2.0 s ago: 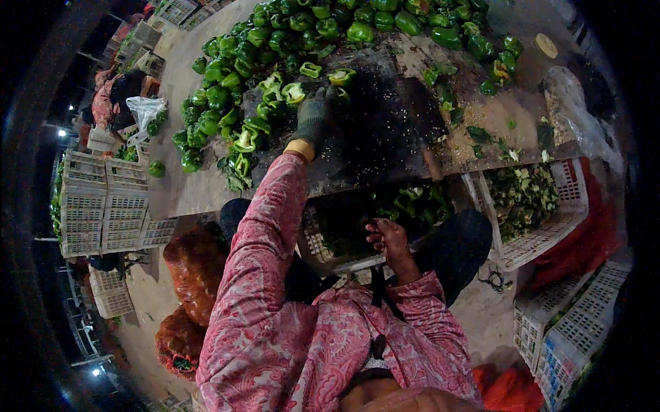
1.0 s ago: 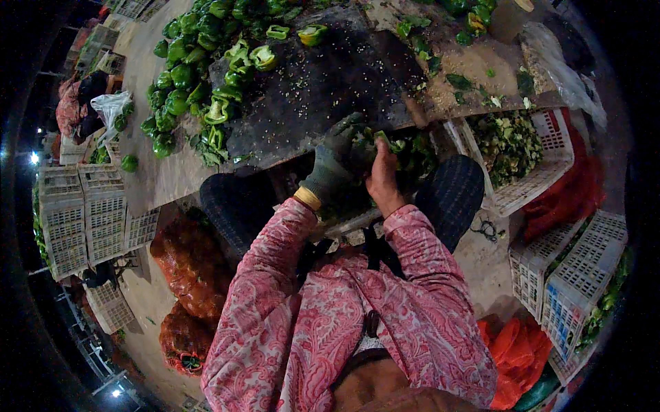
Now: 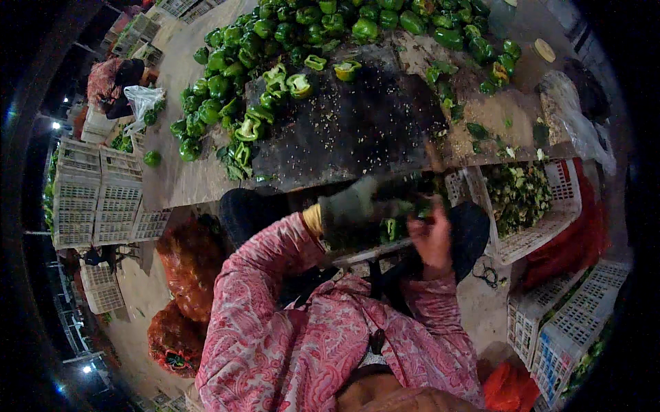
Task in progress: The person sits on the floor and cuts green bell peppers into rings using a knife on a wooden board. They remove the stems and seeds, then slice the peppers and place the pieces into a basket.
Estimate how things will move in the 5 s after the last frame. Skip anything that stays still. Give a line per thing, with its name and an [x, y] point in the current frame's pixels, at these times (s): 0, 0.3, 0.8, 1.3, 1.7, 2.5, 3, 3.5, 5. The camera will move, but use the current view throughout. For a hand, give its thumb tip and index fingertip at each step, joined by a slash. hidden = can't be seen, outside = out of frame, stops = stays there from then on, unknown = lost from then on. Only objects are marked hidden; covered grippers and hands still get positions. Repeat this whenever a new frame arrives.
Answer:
yellow-tinged green pepper top: [348, 70] [361, 99] [386, 166] [380, 193] [382, 192] [379, 201] [378, 206] [388, 228] hidden
green pepper half with white core: [299, 87] [299, 87] [299, 87] [299, 87] [299, 87] [299, 87] [299, 87] [299, 87] [397, 188]
left hand: [407, 200]/[416, 172] [355, 76]/[345, 55] [383, 175]/[386, 148] [382, 208]/[387, 186] [379, 203]/[377, 177] [385, 213]/[387, 186] [347, 182]/[355, 169] [393, 202]/[397, 172] [389, 202]/[391, 180]
right hand: [436, 206]/[426, 193] [492, 193]/[474, 179] [402, 177]/[392, 168] [396, 208]/[399, 180] [397, 206]/[398, 179] [380, 200]/[389, 179] [396, 190]/[386, 181] [433, 197]/[417, 189] [398, 196]/[402, 174]

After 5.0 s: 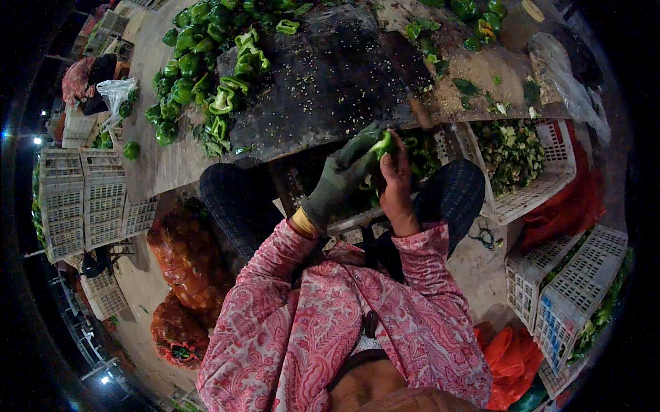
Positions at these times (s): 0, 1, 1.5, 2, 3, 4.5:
green pepper half with white core: [384, 145] [382, 166] [337, 107] [337, 108] [344, 97] [357, 90]
cleaver with wooden handle: [406, 68] [406, 68] [406, 68] [396, 81] [346, 102] [373, 71]
left hand: [376, 161]/[377, 137] [371, 186]/[378, 160] [341, 125]/[334, 96] [338, 127]/[325, 101] [335, 122]/[331, 104] [361, 169]/[360, 129]
right hand: [386, 154]/[389, 131] [390, 170]/[384, 137] [398, 107]/[408, 87] [410, 128]/[412, 111] [377, 141]/[376, 130] [362, 155]/[356, 146]

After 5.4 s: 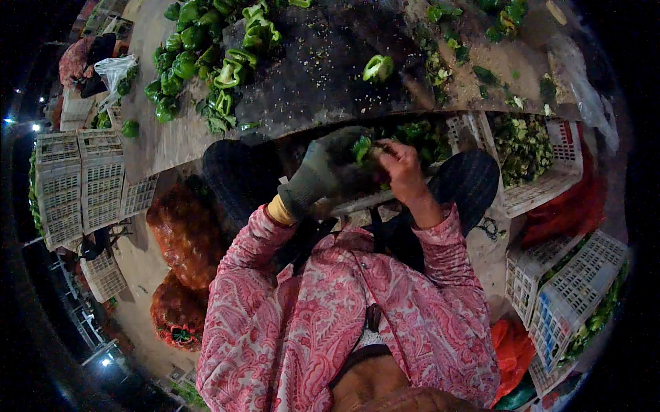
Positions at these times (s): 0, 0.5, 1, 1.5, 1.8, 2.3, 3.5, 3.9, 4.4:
green pepper half with white core: [377, 69] [377, 69] [385, 64] [391, 67] [406, 128] [382, 144] hidden hidden hidden
small green pepper chunk: [363, 149] [347, 131] hidden hidden hidden hidden hidden hidden hidden
curved green pepper slice: hidden hidden hidden hidden [242, 57] [242, 57] [242, 57] [242, 57] [302, 63]
left hand: [368, 168]/[368, 134] [353, 133]/[354, 107] [378, 74]/[365, 49] [392, 80]/[387, 64] [391, 129]/[396, 111] [381, 148]/[383, 123] [355, 74]/[359, 54] [293, 72]/[294, 53] [290, 66]/[296, 53]
right hand: [379, 153]/[373, 144] [424, 139]/[404, 135] [443, 149]/[423, 147] [454, 126]/[443, 114] [399, 136]/[401, 116] [389, 160]/[392, 131] [521, 139]/[531, 130] [478, 126]/[482, 112] [388, 129]/[388, 110]

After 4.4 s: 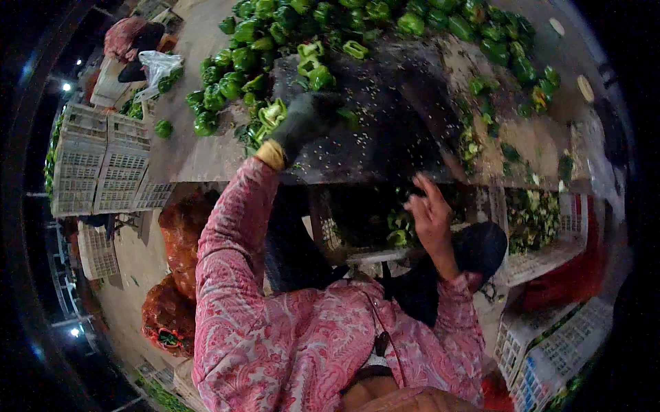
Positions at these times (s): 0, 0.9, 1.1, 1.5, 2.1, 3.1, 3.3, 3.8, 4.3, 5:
curved green pepper slice: [348, 117] [420, 196] [416, 203] [407, 204] [408, 203] hidden hidden hidden hidden hidden
lobed green pepper rings: [319, 76] [319, 76] [319, 76] [319, 76] [319, 76] [374, 144] [399, 181] [420, 219] [419, 228] [417, 229]
left hand: [335, 117]/[343, 104] [416, 204]/[418, 202] [416, 202]/[417, 205] [402, 212]/[404, 206] [391, 214]/[387, 203] [358, 134]/[359, 116] [387, 176]/[393, 160] [405, 235]/[412, 199] [407, 236]/[418, 212] [403, 247]/[419, 221]
right hand: [416, 196]/[418, 178] [420, 209]/[427, 193] [414, 217]/[424, 197] [407, 218]/[413, 204] [414, 215]/[412, 209] [397, 199]/[400, 182] [408, 183]/[402, 173] [430, 200]/[410, 188] [410, 223]/[416, 197] [408, 216]/[400, 211]

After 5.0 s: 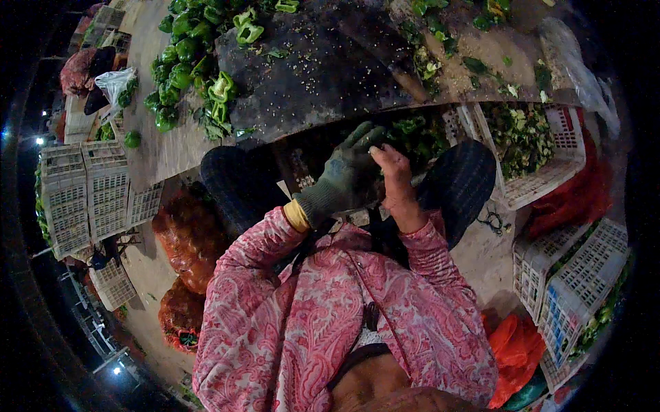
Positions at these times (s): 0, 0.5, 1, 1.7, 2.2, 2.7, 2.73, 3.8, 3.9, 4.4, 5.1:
lobed green pepper rings: [382, 156] [381, 157] [381, 162] [373, 164] [341, 165] [349, 147] [351, 147] [350, 189] [352, 187] [372, 162] hidden
hollow green pepper half: [221, 88] [221, 88] [221, 88] [221, 88] [221, 88] [221, 88] [221, 88] [221, 88] [221, 88] [221, 88] [302, 104]
left hand: [378, 183]/[388, 151] [374, 188]/[375, 159] [371, 194]/[366, 180] [365, 190]/[362, 176] [346, 168]/[351, 160] [358, 166]/[355, 149] [361, 166]/[359, 149] [350, 182]/[355, 187] [348, 182]/[355, 189] [341, 147]/[334, 117] [302, 105]/[305, 82]
right hand: [375, 148]/[366, 145] [366, 156]/[357, 150] [368, 166]/[357, 162] [361, 175]/[356, 164] [378, 133]/[389, 112] [356, 154]/[355, 146] [357, 154]/[357, 147] [358, 175]/[351, 175] [362, 169]/[355, 172] [390, 136]/[375, 133] [389, 123]/[370, 123]

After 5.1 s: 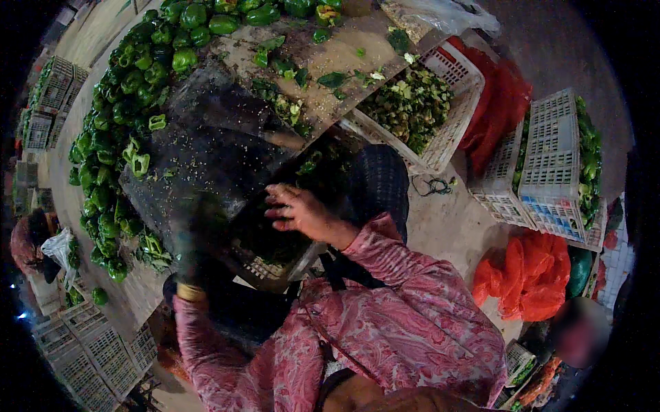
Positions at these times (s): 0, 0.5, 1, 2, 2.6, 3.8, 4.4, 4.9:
hollow green pepper half: [209, 209] [279, 204] [282, 213] [279, 218] [279, 225] [283, 232] [406, 102] hidden
left hand: [211, 209]/[202, 189] [285, 218]/[285, 203] [291, 228]/[281, 213] [285, 240]/[279, 227] [286, 233]/[289, 225] [269, 252]/[275, 240] [253, 239]/[259, 232] [204, 221]/[187, 204]
right hand: [283, 184]/[270, 192] [293, 202]/[281, 179] [291, 212]/[277, 204] [289, 208]/[277, 210] [283, 210]/[273, 209] [275, 220]/[276, 216] [404, 107]/[418, 84] [365, 122]/[332, 126]

